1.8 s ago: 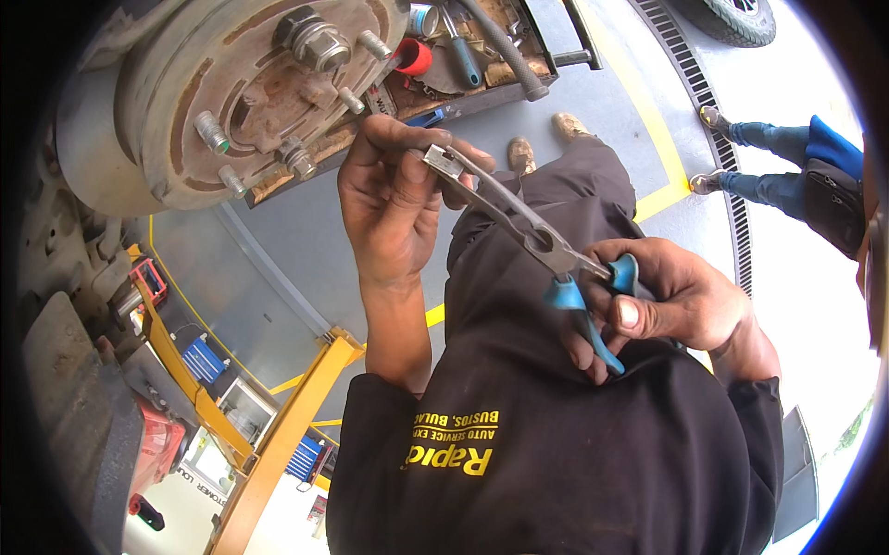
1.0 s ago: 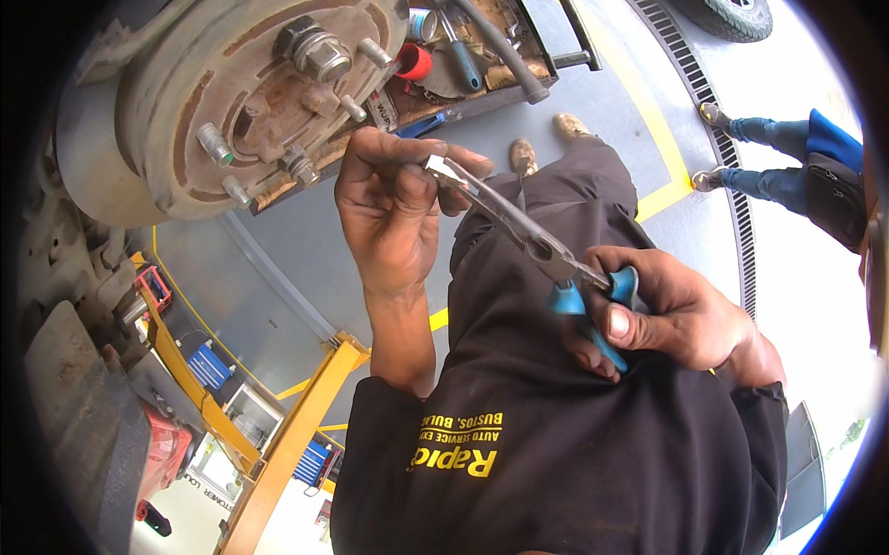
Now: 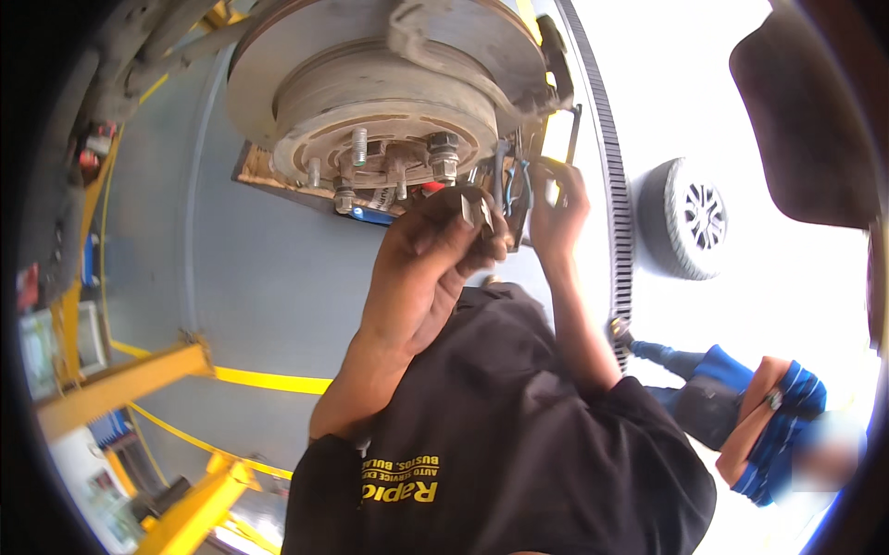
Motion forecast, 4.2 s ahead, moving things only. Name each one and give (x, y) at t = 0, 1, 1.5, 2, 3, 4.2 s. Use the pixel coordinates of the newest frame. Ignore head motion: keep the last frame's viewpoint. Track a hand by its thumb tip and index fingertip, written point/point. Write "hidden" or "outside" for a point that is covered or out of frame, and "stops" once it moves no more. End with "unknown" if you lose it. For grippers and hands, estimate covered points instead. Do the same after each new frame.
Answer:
left hand: (461, 221)/(482, 198) (441, 71)/(398, 52) (400, 50)/(360, 27) (424, 40)/(370, 8) (428, 67)/(393, 39) (428, 67)/(411, 59)
right hand: (534, 173)/(543, 166) (467, 47)/(455, 32) (455, 44)/(444, 21) (455, 34)/(461, 14) (444, 43)/(446, 29) (454, 43)/(451, 35)

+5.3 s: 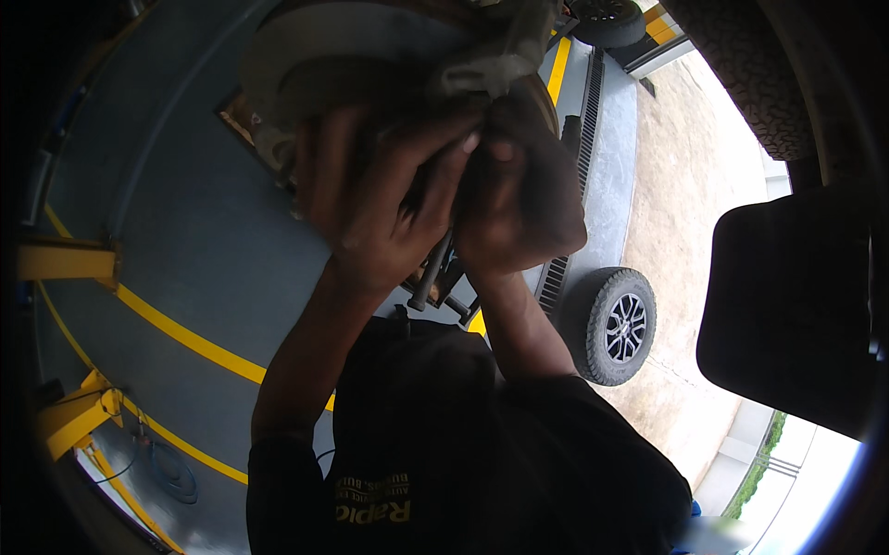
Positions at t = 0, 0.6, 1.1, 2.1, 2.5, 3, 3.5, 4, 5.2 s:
left hand: (446, 133)/(453, 114) (455, 134)/(452, 121) (459, 130)/(445, 116) (480, 140)/(450, 140) (481, 143)/(450, 144) (468, 143)/(443, 136) (472, 141)/(445, 141) (474, 141)/(446, 139) (483, 132)/(441, 104)
right hand: (505, 127)/(501, 109) (508, 119)/(501, 103) (482, 122)/(497, 119) (513, 128)/(514, 120) (507, 124)/(512, 116) (493, 129)/(500, 131) (493, 128)/(515, 121) (496, 127)/(519, 115) (513, 116)/(516, 107)

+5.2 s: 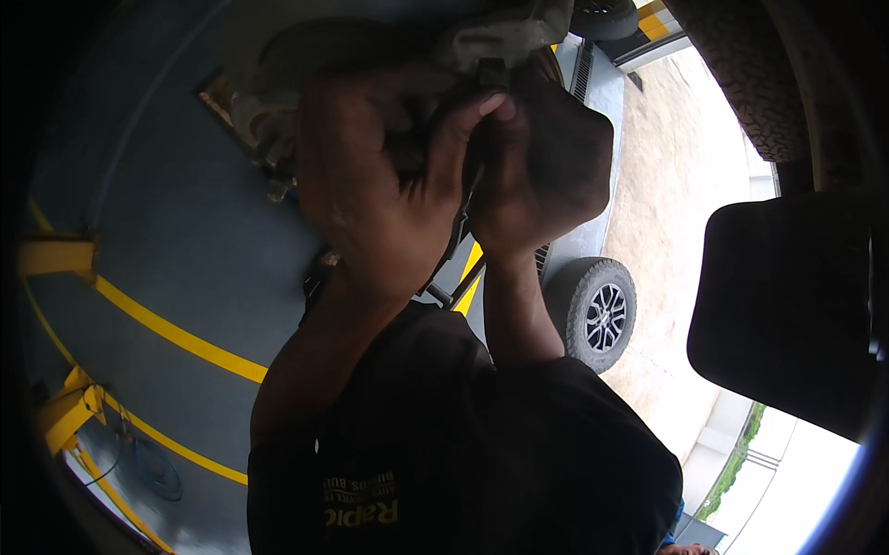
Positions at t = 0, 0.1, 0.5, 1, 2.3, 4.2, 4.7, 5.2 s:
blue-handled long-nose pliers: hidden hidden (454, 222) (454, 222) (454, 222) (453, 207) (488, 214) (527, 221)
left hand: (487, 104)/(447, 71) (483, 98)/(432, 53) (482, 71)/(446, 20) (452, 80)/(423, 24) (468, 60)/outside unknown
right hand: (520, 90)/(522, 82) (510, 90)/(518, 83) (493, 92)/(513, 77) (541, 75)/(543, 50) (535, 46)/(541, 42) (421, 237)/(413, 221) (464, 214)/(485, 199) (529, 214)/(510, 205)

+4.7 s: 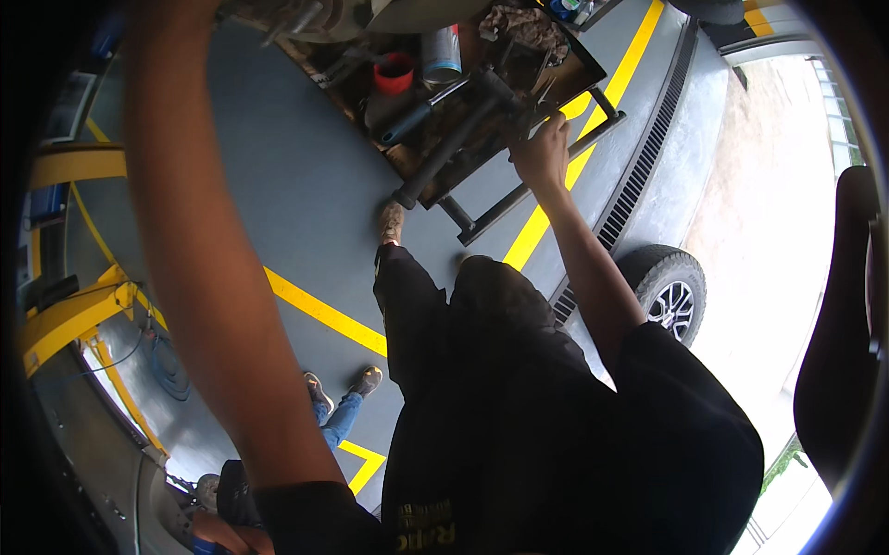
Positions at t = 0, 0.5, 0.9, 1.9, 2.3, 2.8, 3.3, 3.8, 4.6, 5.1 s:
blue-handled long-nose pliers: (539, 122) (582, 124) outside outside hidden outside hidden hidden hidden hidden
right hand: (513, 125)/(543, 114) (592, 128)/(569, 115) (557, 173)/(552, 119) (442, 20)/(437, 3) outside outside outside outside outside outside

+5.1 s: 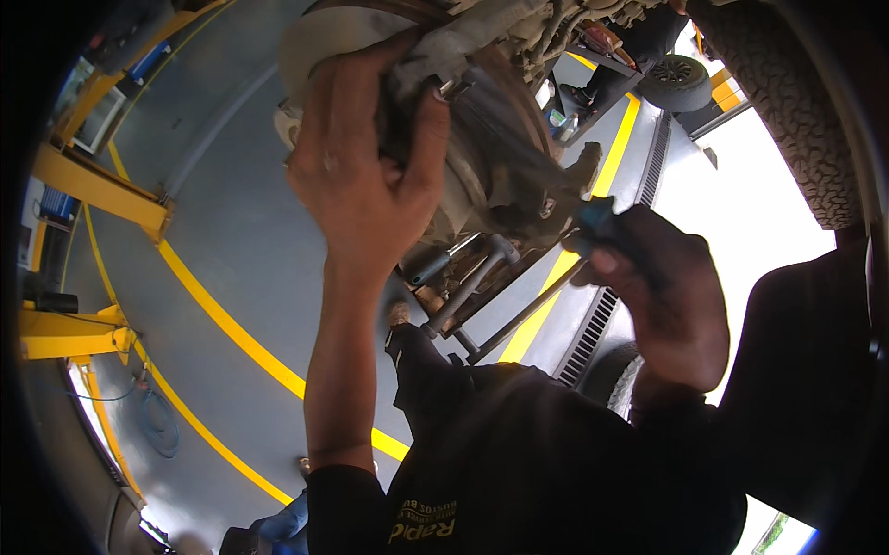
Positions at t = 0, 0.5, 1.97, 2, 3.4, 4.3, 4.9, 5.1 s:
blue-handled long-nose pliers: (561, 187) (566, 177) (625, 199) (611, 203) (450, 186) (554, 293) (517, 287) (501, 284)
small metal brake pad clip: (453, 87) (450, 88) (457, 76) (464, 76) (440, 73) (393, 47) (476, 58) (476, 78)
left hand: (430, 90)/(412, 49) (448, 89)/(397, 55) (449, 80)/(414, 34) (453, 77)/(418, 30) (400, 75)/(379, 38) (401, 67)/(355, 35) (477, 83)/(434, 31) (456, 93)/(436, 47)
right hand: (591, 250)/(597, 238) (596, 242)/(609, 240) (593, 243)/(615, 239) (592, 248)/(612, 245) (481, 267)/(482, 259) (521, 305)/(540, 293) (508, 191)/(529, 171) (491, 108)/(513, 97)

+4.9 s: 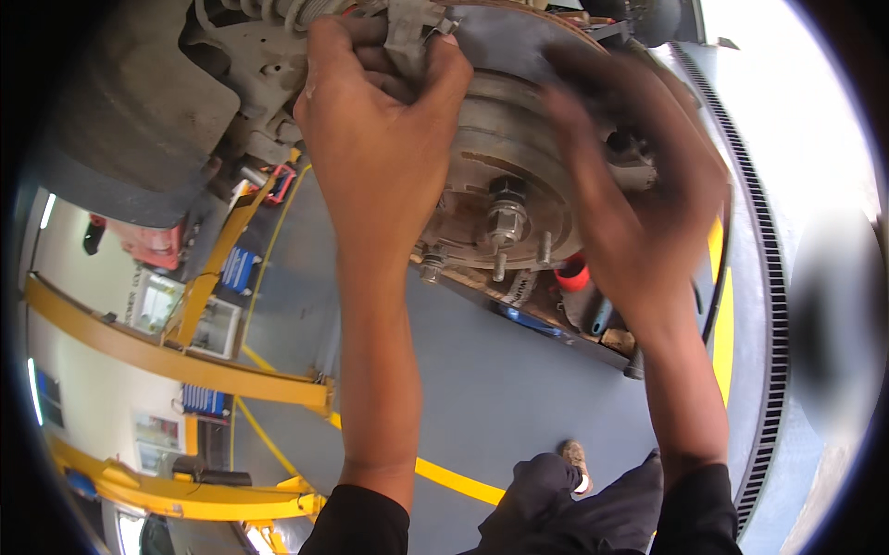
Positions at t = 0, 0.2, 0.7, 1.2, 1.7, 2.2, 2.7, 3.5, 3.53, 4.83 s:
blue-handled long-nose pliers: (688, 250) (671, 255) (607, 270) (607, 270) (607, 270) (607, 270) (607, 270) (607, 270) (607, 270) hidden
small metal brake pad clip: (444, 26) (452, 28) (447, 38) (455, 51) (440, 54) (419, 57) (427, 55) (461, 31) (460, 32) (470, 47)
left hand: (464, 39)/(399, 37) (452, 53)/(403, 35) (457, 63)/(394, 36) (435, 64)/(394, 39) (410, 68)/(378, 47) (384, 75)/(357, 51) (423, 87)/(372, 60) (452, 70)/(393, 44) (450, 68)/(389, 43) (466, 78)/(416, 45)
right hand: (581, 101)/(573, 60) (488, 38)/(493, 17) (491, 50)/(488, 24) (480, 60)/(472, 24) (498, 68)/(477, 34) (493, 95)/(474, 38) (472, 85)/(458, 42) (495, 39)/(510, 13) (496, 41)/(507, 13) (488, 49)/(499, 25)

